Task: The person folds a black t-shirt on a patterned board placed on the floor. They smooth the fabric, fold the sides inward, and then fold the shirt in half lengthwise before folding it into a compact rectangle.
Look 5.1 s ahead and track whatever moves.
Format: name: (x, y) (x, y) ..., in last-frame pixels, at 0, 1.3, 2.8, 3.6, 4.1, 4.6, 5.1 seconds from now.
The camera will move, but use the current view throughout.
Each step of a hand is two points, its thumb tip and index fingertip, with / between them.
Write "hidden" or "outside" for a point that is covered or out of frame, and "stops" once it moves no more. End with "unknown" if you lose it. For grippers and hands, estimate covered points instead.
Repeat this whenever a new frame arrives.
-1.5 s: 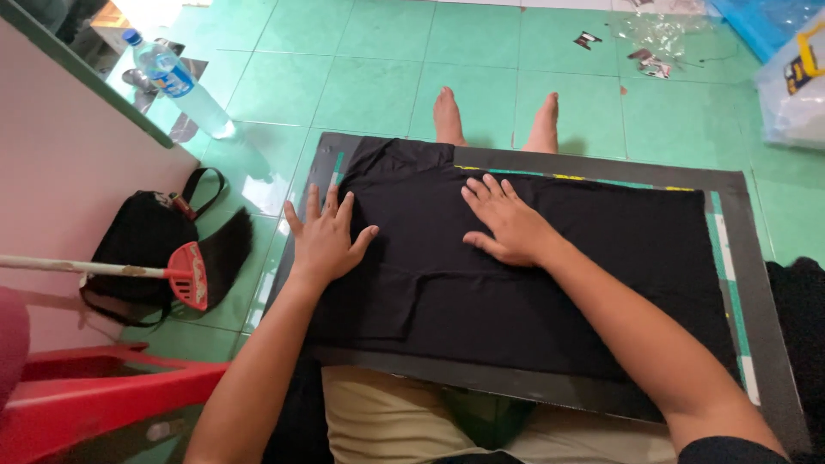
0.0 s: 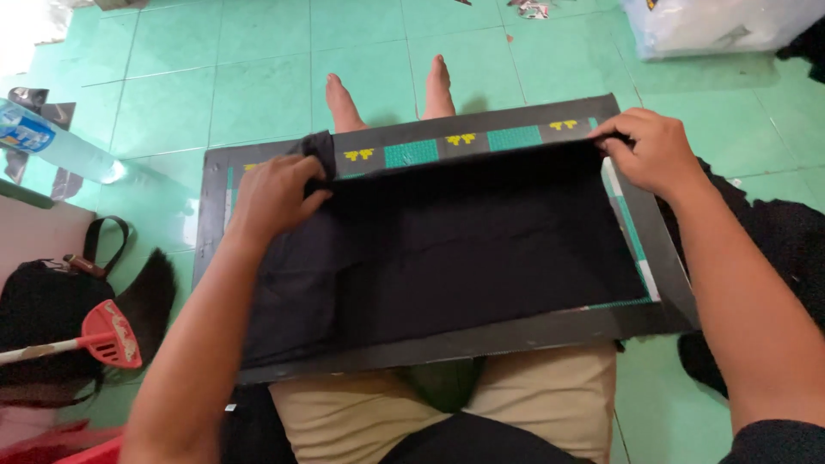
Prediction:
black t-shirt: (445, 245) (425, 276) (408, 282) (415, 278) stops
left hand: (325, 194)/(316, 180) (243, 298)/(232, 282) (219, 268)/(219, 253) (222, 260)/(206, 245) (213, 255)/(216, 250) (230, 255)/(224, 243) (217, 257)/(219, 248)
right hand: (609, 141)/(591, 140) (408, 253)/(406, 222) (224, 362)/(201, 364) (263, 393)/(249, 372) (252, 369)/(253, 353) (245, 358)/(246, 357) (263, 375)/(250, 369)

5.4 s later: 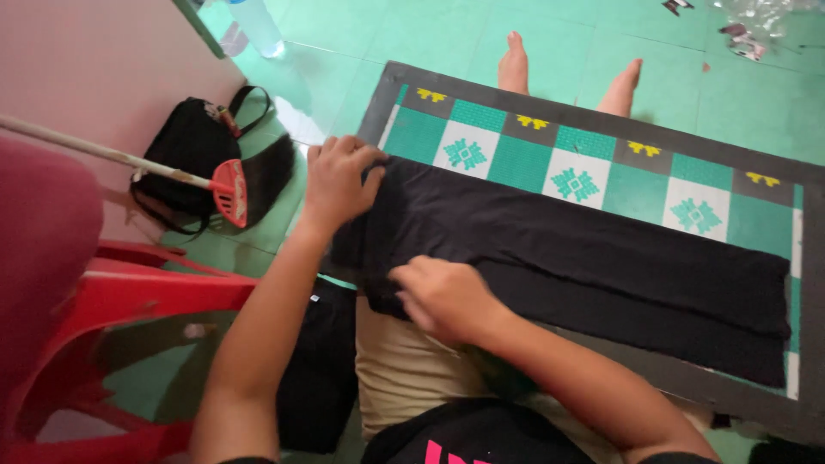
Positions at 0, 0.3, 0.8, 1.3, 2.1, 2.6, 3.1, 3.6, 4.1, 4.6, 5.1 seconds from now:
left hand: (385, 177)/(385, 163) (450, 298)/(442, 270) (473, 265)/(489, 255) (470, 262)/(481, 252) (478, 261)/(492, 253) (477, 257)/(491, 255) (527, 262)/(545, 237) (602, 282)/(588, 212) (493, 217)/(451, 169) (442, 195)/(404, 161) (585, 279)/(591, 216)
right hand: (407, 298)/(402, 281) (585, 269)/(588, 252) (758, 289)/(792, 277) (776, 271)/(790, 250) (790, 321)/(806, 289) (794, 319)/(801, 303) (738, 281)/(760, 259) (731, 283)/(770, 247) (660, 286)/(702, 239) (662, 287)/(704, 240) (648, 170)/(654, 169)

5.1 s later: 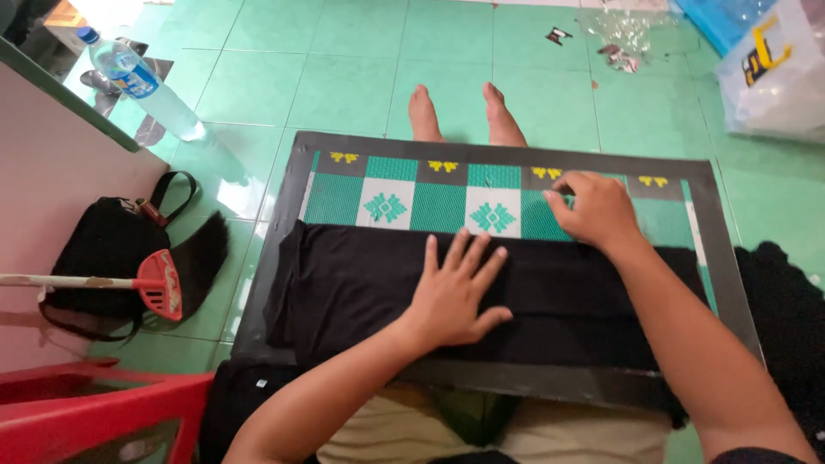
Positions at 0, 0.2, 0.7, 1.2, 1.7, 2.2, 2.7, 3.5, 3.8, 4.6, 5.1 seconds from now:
left hand: (511, 314)/(504, 251) (508, 311)/(502, 247) (506, 302)/(501, 242) (481, 275)/(452, 233) (390, 259)/(346, 217) (392, 259)/(345, 221) (391, 262)/(343, 225) (381, 266)/(342, 226) (413, 287)/(386, 242) (421, 309)/(432, 305) (421, 318)/(427, 312)
right hand: (550, 195)/(556, 192) (541, 137)/(546, 141) (517, 94)/(515, 113) (517, 101)/(513, 117) (523, 98)/(518, 110) (513, 99)/(514, 118) (540, 72)/(543, 89) (427, 345)/(411, 287) (513, 323)/(512, 267) (714, 321)/(696, 313) (736, 341)/(712, 327)

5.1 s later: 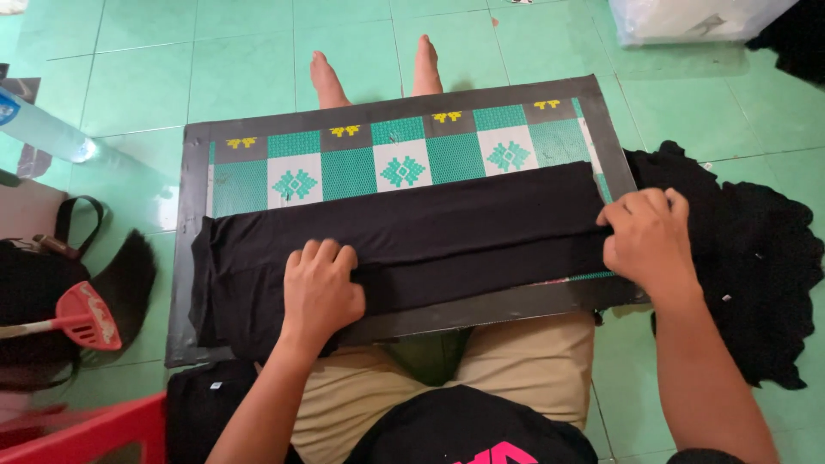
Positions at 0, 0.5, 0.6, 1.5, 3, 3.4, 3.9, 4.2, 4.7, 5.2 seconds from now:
left hand: (340, 281)/(344, 275) (464, 239)/(446, 188) (467, 241)/(446, 188) (468, 243)/(446, 187) (559, 232)/(538, 168) (551, 233)/(536, 170) (468, 252)/(436, 195) (389, 244)/(364, 206) (270, 232)/(234, 209) (251, 241)/(211, 213)
right hand: (628, 233)/(607, 226) (465, 248)/(468, 190) (478, 252)/(489, 186) (553, 201)/(562, 158) (569, 238)/(586, 158) (536, 216)/(536, 169) (530, 226)/(535, 171) (529, 221)/(532, 170) (531, 222)/(535, 169) (532, 224)/(539, 172)

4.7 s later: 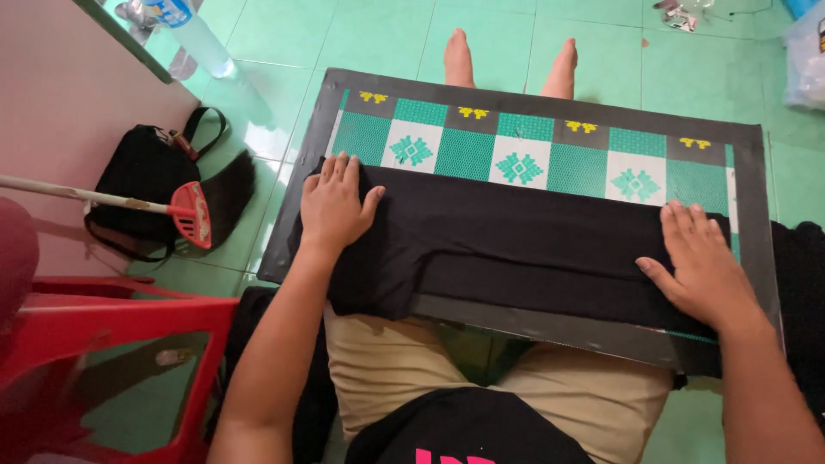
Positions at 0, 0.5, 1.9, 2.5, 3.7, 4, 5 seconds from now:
left hand: (381, 188)/(354, 156) (364, 191)/(336, 153) (315, 316)/(341, 288) (308, 320)/(334, 297) (360, 245)/(354, 226) (372, 314)/(349, 254) (325, 308)/(349, 282)
right hand: (643, 260)/(665, 207) (642, 262)/(668, 211) (402, 298)/(389, 274) (421, 304)/(411, 298) (387, 333)/(359, 292) (395, 304)/(372, 284) (403, 310)/(391, 288)

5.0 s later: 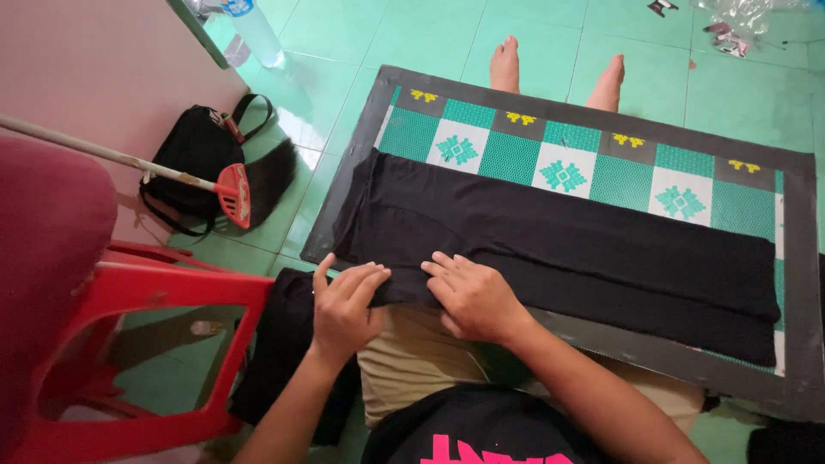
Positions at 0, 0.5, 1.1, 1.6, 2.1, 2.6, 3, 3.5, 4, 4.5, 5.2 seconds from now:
left hand: (366, 295)/(392, 272) (355, 292)/(371, 286) (382, 179)/(374, 177) (375, 180)/(388, 178) (383, 192)/(389, 172) (381, 192)/(385, 172) (384, 191)/(384, 171) (424, 229)/(390, 168) (420, 225)/(387, 167) (413, 230)/(380, 164) (435, 246)/(419, 198)
right hand: (439, 305)/(430, 282) (454, 296)/(441, 288) (463, 209)/(459, 200) (459, 222)/(451, 203) (458, 227)/(452, 197) (455, 228)/(454, 195) (457, 228)/(463, 198) (420, 265)/(444, 199) (417, 271)/(443, 199) (416, 270)/(444, 199) (443, 276)/(458, 197)

